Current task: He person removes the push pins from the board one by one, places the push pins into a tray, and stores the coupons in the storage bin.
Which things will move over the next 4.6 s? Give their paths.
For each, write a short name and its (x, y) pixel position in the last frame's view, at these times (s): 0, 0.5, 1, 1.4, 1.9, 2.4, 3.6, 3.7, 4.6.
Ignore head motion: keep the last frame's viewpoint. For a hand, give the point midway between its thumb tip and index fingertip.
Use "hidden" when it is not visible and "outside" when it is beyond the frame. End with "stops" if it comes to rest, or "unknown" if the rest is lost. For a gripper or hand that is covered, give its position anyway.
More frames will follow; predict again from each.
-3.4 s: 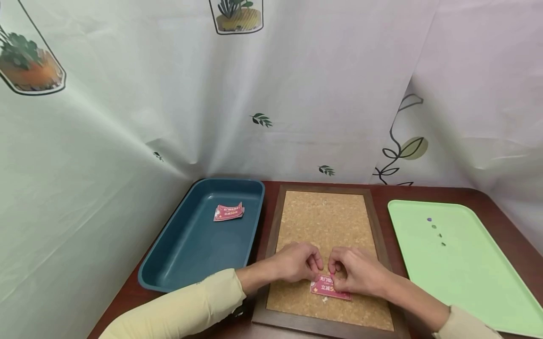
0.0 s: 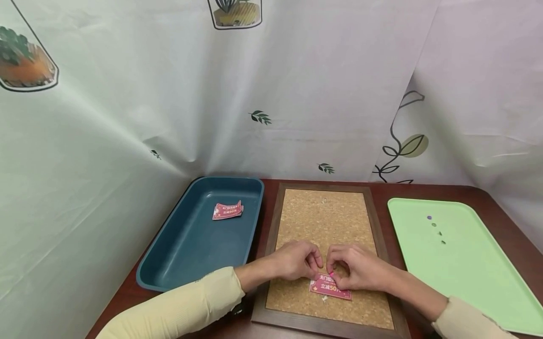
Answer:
pink coupon: (331, 287) (331, 287) (329, 277) (307, 252) (268, 226) (238, 206) (228, 209) stops
pink push pin: (333, 275) (331, 270) (335, 263) (351, 252) (384, 239) (421, 233) (451, 252) stops
left hand: (316, 278) (316, 277) (315, 265) (294, 238) (252, 214) (222, 198) (210, 200) stops
right hand: (332, 280) (329, 275) (334, 270) (351, 258) (385, 245) (423, 239) (454, 256) stops

